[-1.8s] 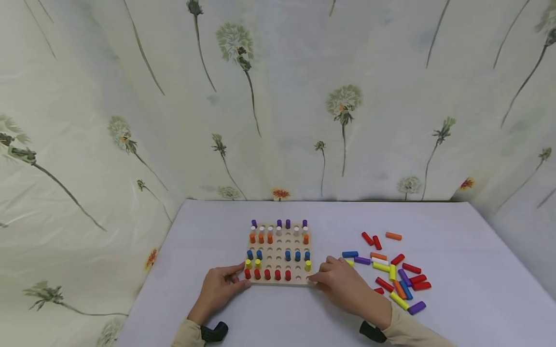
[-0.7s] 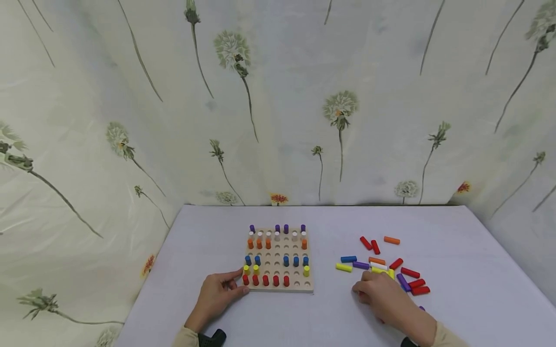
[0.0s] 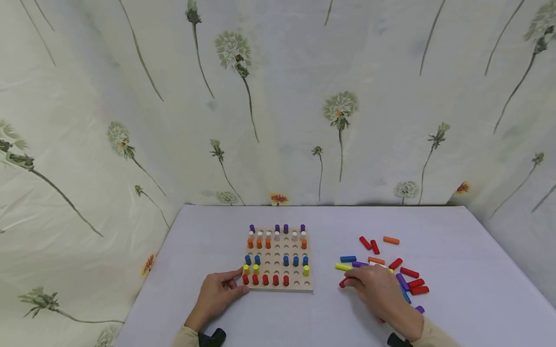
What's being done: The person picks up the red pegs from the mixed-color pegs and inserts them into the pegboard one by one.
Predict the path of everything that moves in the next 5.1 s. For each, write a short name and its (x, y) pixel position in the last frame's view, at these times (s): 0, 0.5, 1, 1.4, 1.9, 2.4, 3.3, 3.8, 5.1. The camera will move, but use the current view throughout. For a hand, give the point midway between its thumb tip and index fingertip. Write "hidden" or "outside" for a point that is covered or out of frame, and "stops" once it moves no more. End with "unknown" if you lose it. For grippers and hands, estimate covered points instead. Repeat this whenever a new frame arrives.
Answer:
red peg: (346, 282) (323, 279) (307, 279) (300, 281) stops
red peg: (380, 310) (380, 310) (380, 310) (380, 310) (380, 310) (380, 310) (380, 310) (380, 315) (321, 277)
right hand: (353, 275) (334, 272) (317, 273) (309, 276) (303, 275) (303, 275) (368, 289) (374, 300) (330, 268)

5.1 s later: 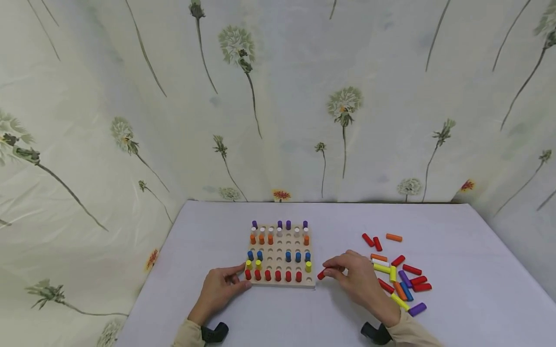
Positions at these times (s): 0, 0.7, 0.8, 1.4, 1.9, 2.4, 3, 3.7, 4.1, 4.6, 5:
red peg: (323, 274) (311, 277) stops
red peg: (367, 239) (367, 239) (367, 239) (367, 239) (367, 239) (366, 239) (365, 239) (363, 241) (359, 239) (352, 241) (337, 238)
right hand: (333, 265) (317, 271) (316, 272) (314, 273) (318, 274) (364, 243) (370, 239) (366, 239) (363, 239) (359, 235) (348, 233)

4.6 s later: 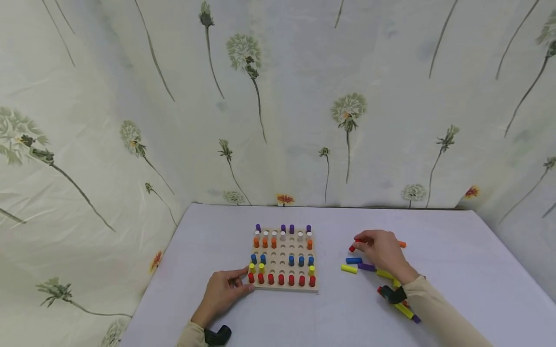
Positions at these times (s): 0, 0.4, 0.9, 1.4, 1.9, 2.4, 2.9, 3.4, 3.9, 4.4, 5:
red peg: (355, 246) (340, 243) (321, 246) (313, 251) stops
red peg: (381, 252) (381, 252) (381, 252) (381, 252) (381, 252) (381, 252) (380, 255) (380, 258) (379, 257) (364, 241) (330, 234)
right hand: (362, 240) (351, 237) (333, 241) (325, 244) (320, 248) (319, 249) (357, 239) (387, 254) (386, 255) (368, 242) (339, 232)

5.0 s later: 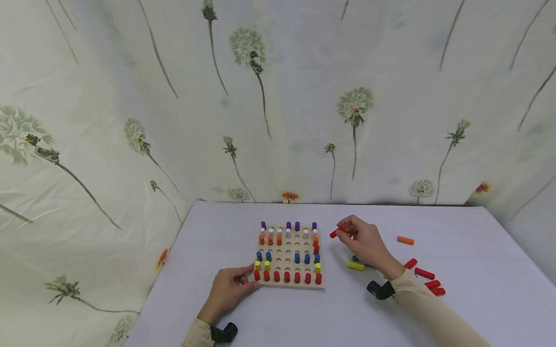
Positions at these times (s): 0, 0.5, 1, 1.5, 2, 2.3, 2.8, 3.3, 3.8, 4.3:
red peg: (336, 232) (314, 241) (308, 249) stops
right hand: (345, 229) (323, 235) (315, 243) (315, 246) (314, 246) (312, 247) (320, 241) (387, 241) (421, 258) (416, 259)

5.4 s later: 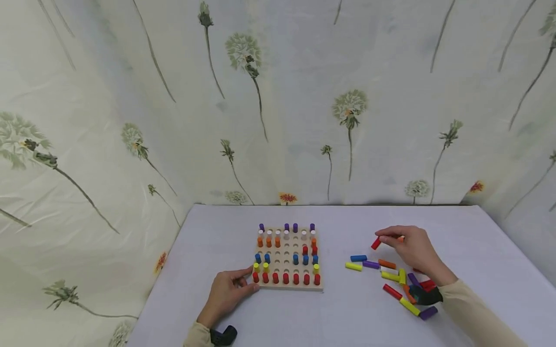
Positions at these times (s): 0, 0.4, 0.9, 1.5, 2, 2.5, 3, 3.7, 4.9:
red peg: (377, 243) (336, 231) (307, 238) (298, 250) stops
red peg: (392, 291) (392, 291) (392, 291) (392, 291) (392, 291) (392, 291) (391, 291) (391, 291) (358, 267)
right hand: (385, 235) (348, 225) (317, 230) (306, 243) (301, 246) (301, 248) (306, 241) (382, 278) (362, 257)

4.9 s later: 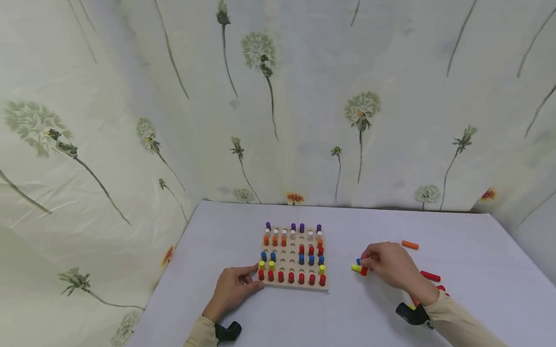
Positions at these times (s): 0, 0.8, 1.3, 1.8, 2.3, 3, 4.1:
red peg: (365, 270) (326, 236) (299, 243) (293, 250) stops
right hand: (369, 260) (338, 230) (310, 236) (302, 241) (300, 244) (297, 248) (306, 240)

